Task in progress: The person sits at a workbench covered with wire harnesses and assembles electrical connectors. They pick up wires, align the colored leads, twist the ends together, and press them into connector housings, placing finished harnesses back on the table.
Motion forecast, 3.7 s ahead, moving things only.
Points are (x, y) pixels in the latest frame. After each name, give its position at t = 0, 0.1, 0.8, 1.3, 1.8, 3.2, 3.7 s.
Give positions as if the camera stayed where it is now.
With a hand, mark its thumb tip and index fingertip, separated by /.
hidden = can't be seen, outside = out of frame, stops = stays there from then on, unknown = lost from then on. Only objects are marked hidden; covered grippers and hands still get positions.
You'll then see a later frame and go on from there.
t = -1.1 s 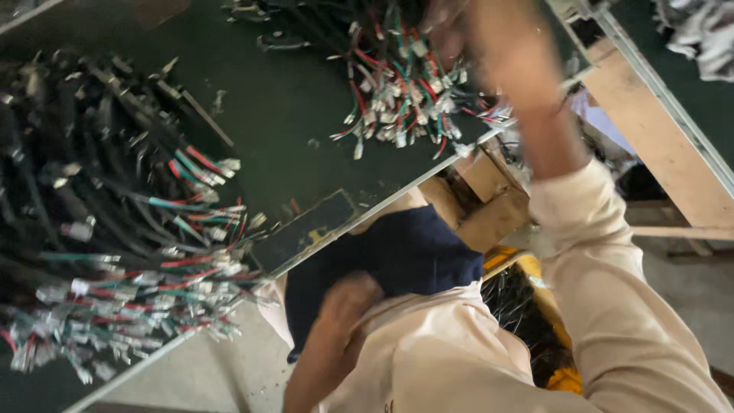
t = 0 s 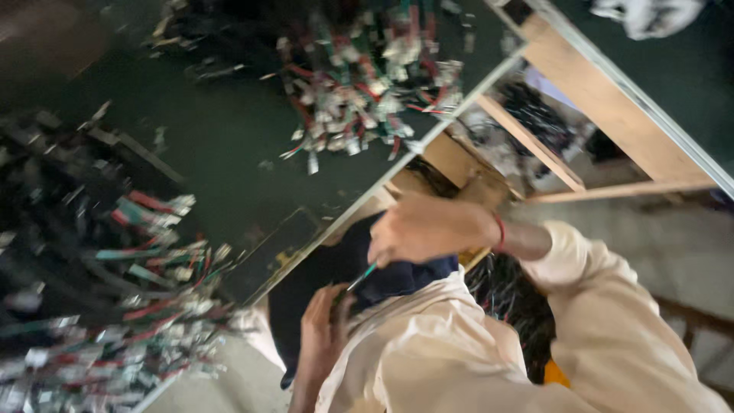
wire harness with red and green leads: (364, 276) (357, 295) (335, 249) (339, 262) (334, 263) (311, 272) (321, 278)
left hand: (347, 301)/(345, 287) (351, 300)/(350, 287) (323, 257)/(321, 244) (329, 262)/(341, 263) (339, 277)/(370, 276) (316, 275)/(307, 272) (315, 274)/(320, 272)
right hand: (372, 277)/(360, 271) (374, 284)/(358, 277) (345, 229)/(327, 224) (346, 241)/(344, 226) (343, 242)/(328, 225) (315, 239)/(316, 253) (313, 249)/(311, 261)

